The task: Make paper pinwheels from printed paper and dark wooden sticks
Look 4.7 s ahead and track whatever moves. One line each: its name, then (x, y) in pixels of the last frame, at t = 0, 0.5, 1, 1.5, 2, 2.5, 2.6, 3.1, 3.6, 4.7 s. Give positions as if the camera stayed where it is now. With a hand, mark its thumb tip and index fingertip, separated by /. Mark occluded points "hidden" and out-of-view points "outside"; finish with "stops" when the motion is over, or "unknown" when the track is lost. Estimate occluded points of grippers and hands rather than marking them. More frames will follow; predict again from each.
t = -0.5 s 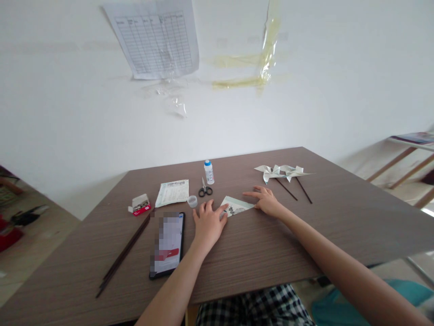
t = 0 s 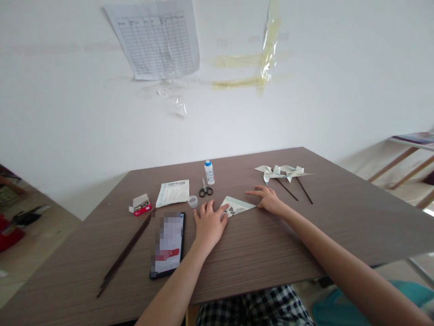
left hand: (223, 214)/(227, 206) (227, 216)/(229, 208) (230, 216)/(228, 208) (225, 215)/(227, 207) (214, 214)/(221, 208) (225, 214)/(230, 206) (226, 214)/(230, 207) (224, 213)/(229, 209) (224, 214)/(229, 209) (228, 217)/(225, 210)
right hand: (260, 205)/(246, 193) (239, 212)/(234, 204) (236, 214)/(233, 203) (238, 213)/(232, 202) (249, 209)/(238, 198) (245, 208)/(238, 200) (244, 210)/(237, 199) (244, 209)/(238, 199) (256, 206)/(246, 195) (239, 215)/(234, 210)

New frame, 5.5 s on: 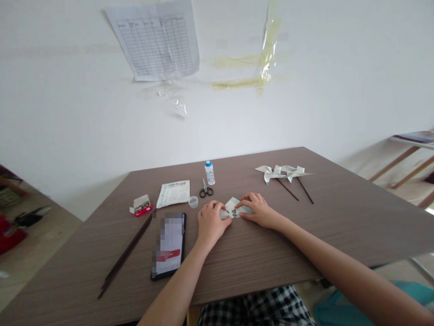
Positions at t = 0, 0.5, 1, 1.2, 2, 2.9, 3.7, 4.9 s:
creased printed paper square: (234, 208) (237, 207) (239, 207) (238, 207) (240, 207) (240, 207) (238, 204) (241, 215)
right hand: (240, 215)/(234, 208) (244, 212)/(238, 206) (248, 209)/(242, 205) (244, 211)/(239, 205) (262, 207)/(248, 201) (250, 209)/(247, 203) (253, 206)/(248, 200) (246, 223)/(237, 204)

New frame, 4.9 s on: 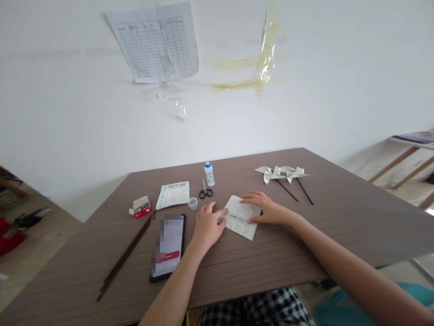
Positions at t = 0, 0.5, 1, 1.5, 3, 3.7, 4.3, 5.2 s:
small black-handled scissors: (205, 191) (205, 191) (206, 190) (205, 190) (235, 202) (240, 205) (237, 204) (240, 208)
left hand: (222, 218)/(226, 210) (220, 216)/(222, 210) (204, 193)/(205, 194) (199, 193)/(205, 193) (226, 208)/(232, 208) (230, 213)/(234, 205) (229, 211)/(233, 214) (229, 212)/(231, 218)
right hand: (246, 224)/(238, 205) (242, 226)/(235, 212) (242, 212)/(238, 206) (243, 210)/(240, 206) (240, 204)/(241, 209) (243, 205)/(244, 209) (242, 203)/(245, 211) (238, 217)/(234, 208)

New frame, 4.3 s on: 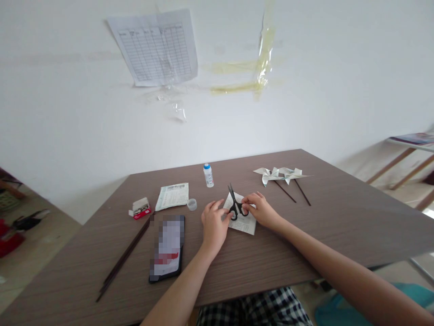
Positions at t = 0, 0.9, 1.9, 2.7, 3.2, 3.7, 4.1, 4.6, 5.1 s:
creased printed paper square: (240, 216) (239, 217) (229, 198) (233, 196) (236, 195) (234, 196) (218, 191) (210, 187) (212, 187)
small black-handled scissors: (236, 206) (238, 209) (253, 195) (254, 195) (254, 195) (254, 195) (247, 203) (243, 216) (242, 216)
left hand: (227, 212)/(231, 215) (228, 213)/(230, 219) (211, 205)/(215, 208) (223, 210)/(224, 212) (226, 207)/(227, 206) (229, 207)/(229, 211) (217, 201)/(217, 208) (214, 197)/(211, 206) (217, 198)/(212, 205)
right hand: (240, 204)/(244, 212) (236, 218)/(232, 209) (246, 199)/(248, 190) unknown

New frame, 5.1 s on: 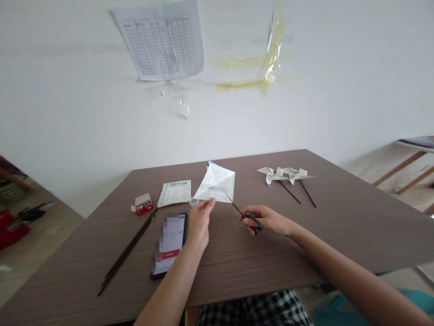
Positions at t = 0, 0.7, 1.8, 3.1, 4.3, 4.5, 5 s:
creased printed paper square: (216, 185) (217, 184) (218, 186) (222, 188) (225, 190) stops

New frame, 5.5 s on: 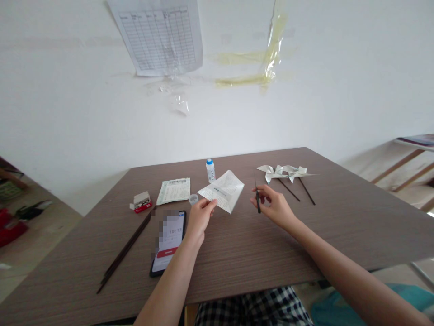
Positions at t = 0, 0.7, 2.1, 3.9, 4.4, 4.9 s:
creased printed paper square: (224, 191) (236, 203) (237, 198) (233, 189) (234, 190) (214, 185)
small black-handled scissors: (258, 197) (257, 195) (256, 196) (255, 197) (255, 198) (245, 211)
left hand: (221, 198)/(216, 208) (220, 207)/(219, 209) (222, 208)/(223, 208) (232, 204)/(228, 211) (230, 205)/(228, 208) (216, 199)/(216, 207)
right hand: (250, 201)/(250, 195) (250, 199)/(253, 194) (245, 200)/(251, 195) (244, 199)/(250, 194) (243, 201)/(249, 195) (235, 213)/(241, 217)

